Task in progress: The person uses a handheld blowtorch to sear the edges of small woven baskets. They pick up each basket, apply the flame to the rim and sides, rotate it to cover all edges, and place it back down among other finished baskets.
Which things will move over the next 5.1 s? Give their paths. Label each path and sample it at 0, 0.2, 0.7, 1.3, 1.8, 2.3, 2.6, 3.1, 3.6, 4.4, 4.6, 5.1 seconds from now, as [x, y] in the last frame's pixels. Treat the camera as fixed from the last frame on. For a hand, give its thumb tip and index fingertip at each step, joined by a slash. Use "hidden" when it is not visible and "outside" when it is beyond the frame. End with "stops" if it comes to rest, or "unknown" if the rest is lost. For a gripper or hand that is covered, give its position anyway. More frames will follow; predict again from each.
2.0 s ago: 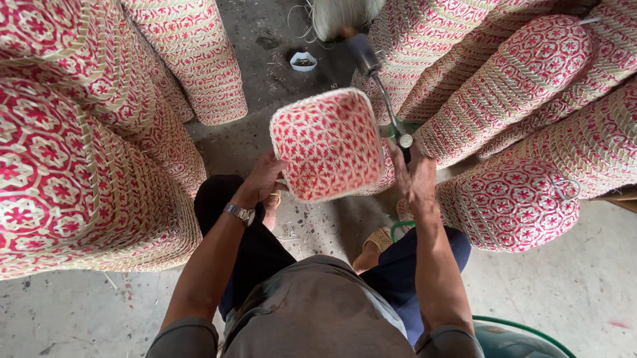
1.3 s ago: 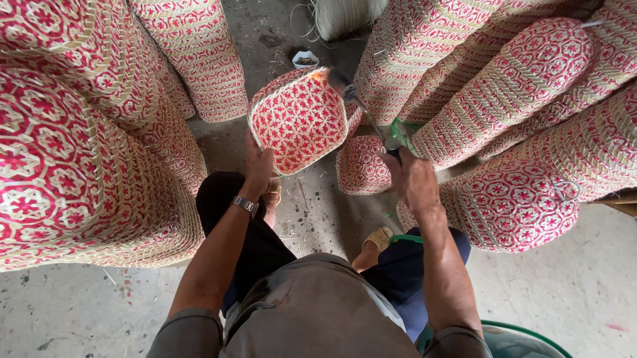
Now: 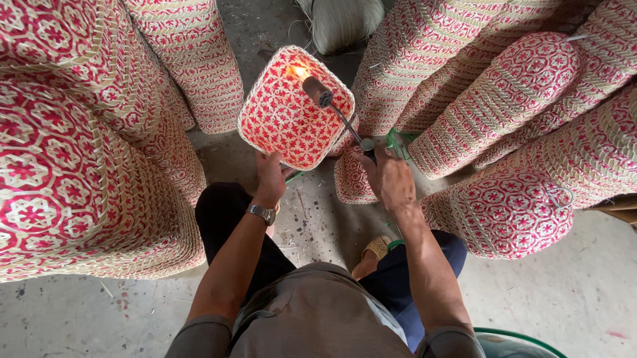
gas blowtorch with green hose: [344, 121] [357, 132] [379, 119] [378, 121] [354, 153] [367, 159] [366, 147] [348, 140] [334, 147] [352, 133] [338, 123] [397, 107]
red and cream woven basket: [295, 107] [289, 105] [284, 93] [276, 86] [287, 87] [261, 85] [253, 87] [301, 101] [326, 108] [319, 121] [319, 124] [336, 138]
left hand: [280, 154]/[270, 139] [279, 152]/[267, 138] [275, 143]/[271, 131] [272, 140]/[256, 127] [282, 139]/[269, 127] [275, 136]/[273, 133] [272, 141]/[272, 140] [289, 153]/[290, 147] [300, 154]/[301, 146] [305, 161]/[305, 157] [307, 164]/[308, 162] [324, 187]/[328, 184]
right hand: [358, 157]/[372, 149] [369, 166]/[385, 161] [390, 164]/[402, 167] [389, 160]/[402, 163] [375, 180]/[389, 174] [388, 195]/[396, 192] [388, 186]/[401, 186] [359, 170]/[375, 162] [358, 175]/[368, 160] [364, 167]/[374, 162] [358, 167]/[368, 170] [374, 156]/[387, 157]

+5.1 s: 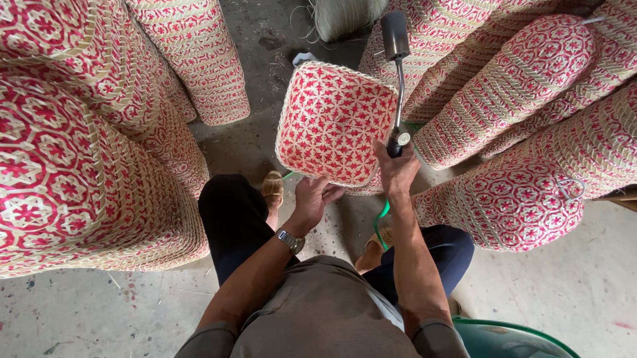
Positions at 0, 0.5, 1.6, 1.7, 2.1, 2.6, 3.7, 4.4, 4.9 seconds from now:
gas blowtorch with green hose: [400, 89] [372, 105] [335, 154] [336, 155] [330, 141] [344, 110] [384, 153] [360, 138] [367, 122]
red and cream woven basket: [336, 123] [337, 161] [292, 104] [286, 99] [290, 99] [301, 107] [267, 75] [264, 91] [261, 99]
left hand: [325, 174]/[329, 171] [295, 171]/[297, 162] [275, 150]/[261, 139] [271, 146]/[254, 135] [275, 146]/[255, 136] [277, 144]/[267, 134] [256, 32]/[267, 19] [247, 84]/[250, 68] [210, 81]/[216, 77]
right hand: [376, 141]/[390, 142] [379, 154]/[395, 154] [349, 185]/[364, 181] [356, 186]/[368, 179] [347, 171]/[361, 167] [360, 158]/[368, 164] [409, 194]/[409, 213] [382, 173]/[387, 190] [399, 158]/[405, 179]

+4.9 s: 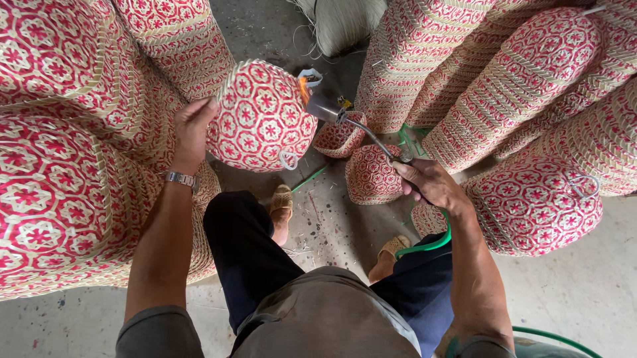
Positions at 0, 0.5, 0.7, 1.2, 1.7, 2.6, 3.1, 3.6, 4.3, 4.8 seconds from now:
gas blowtorch with green hose: [365, 131] [378, 125] [373, 133] [348, 160] [373, 130] [382, 136] [347, 153] [408, 107] [401, 104] [388, 116]
red and cream woven basket: [262, 115] [254, 104] [250, 98] [247, 91] [255, 96] [271, 105] [272, 110] [286, 110] [331, 167] [335, 192]
left hand: [213, 102]/[219, 98] [192, 108]/[209, 100] [200, 116]/[217, 102] [203, 114]/[212, 103] [206, 106]/[208, 97] [215, 109]/[223, 104] [238, 115]/[246, 107] [235, 131]/[237, 116] [281, 181]/[287, 167] [301, 229]/[284, 193]
right hand: [398, 165]/[407, 185] [410, 166]/[418, 188] [405, 173]/[413, 192] [382, 189]/[389, 202] [400, 171]/[406, 189] [410, 168]/[419, 189] [388, 180]/[391, 182] [408, 165]/[411, 175] [388, 161]/[390, 168] [377, 182]/[384, 180]

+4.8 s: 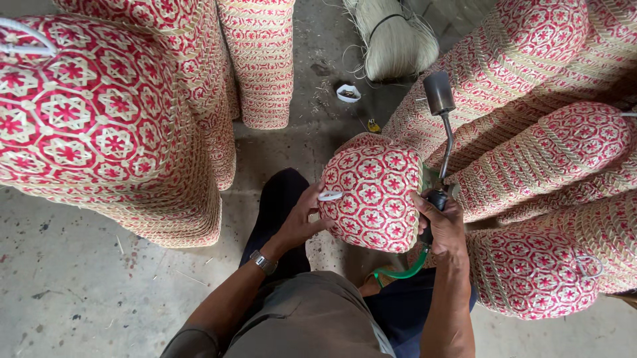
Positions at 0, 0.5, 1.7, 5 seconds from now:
gas blowtorch with green hose: [448, 141] [444, 155] [444, 159] [398, 184]
red and cream woven basket: [371, 195] [377, 216] [298, 34] hidden
left hand: [327, 218]/[319, 180] [327, 228]/[330, 210] [305, 28]/[290, 20] unknown
right hand: [416, 198]/[421, 198] [418, 217]/[425, 217] [420, 211]/[420, 218] [399, 231]/[404, 222]

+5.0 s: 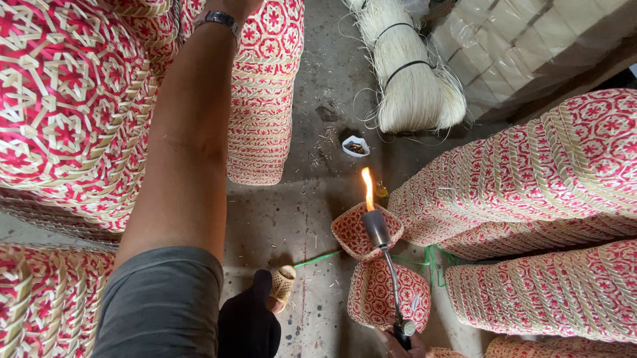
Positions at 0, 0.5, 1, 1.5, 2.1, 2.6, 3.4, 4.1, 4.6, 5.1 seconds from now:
gas blowtorch with green hose: [391, 271] [393, 267] [403, 243] [338, 98] [331, 148] [452, 227] [438, 244] [446, 247] [425, 253] [433, 290]
red and cream woven basket: hidden hidden [254, 5] [233, 22] [233, 22] [233, 22] hidden hidden hidden hidden
red and cream woven basket: [365, 231] [365, 231] [365, 231] [365, 231] [365, 231] [365, 231] [365, 231] [351, 211] [342, 202] [332, 208]
right hand: [383, 335]/[391, 321] [383, 330]/[390, 317] [391, 298]/[394, 304] [345, 138]/[352, 156] [347, 205]/[352, 213] [434, 298]/[428, 299] [425, 298]/[422, 299] [436, 296]/[439, 293] [429, 304]/[425, 303] outside

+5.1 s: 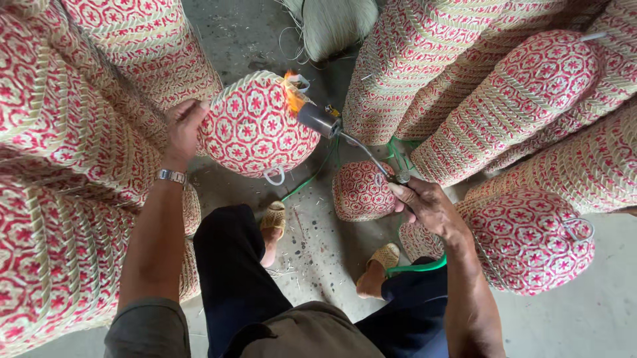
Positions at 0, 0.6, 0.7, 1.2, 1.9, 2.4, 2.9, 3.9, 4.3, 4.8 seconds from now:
gas blowtorch with green hose: [358, 147] [381, 156] [379, 166] [371, 178] [350, 177] [363, 183] [367, 167] [365, 136] [336, 151] [342, 143]
red and cream woven basket: [259, 124] [234, 119] [234, 120] [232, 95] [223, 82] [228, 91] [238, 107] [249, 132] [262, 134] [271, 131]
left hand: [205, 103]/[203, 118] [150, 124]/[176, 118] [157, 123]/[180, 111] [183, 127]/[200, 106] [184, 130]/[205, 110] [154, 111]/[176, 104] [163, 108]/[170, 134] [209, 121]/[205, 139] [225, 137]/[230, 140] [241, 150]/[246, 144]
right hand: [395, 190]/[396, 200] [414, 210]/[420, 224] [414, 216]/[418, 231] [405, 226]/[408, 238] [371, 227]/[375, 229] [391, 227]/[392, 238] [401, 216]/[405, 228] [396, 180]/[408, 188] [375, 194]/[385, 191] [378, 189]/[384, 177]

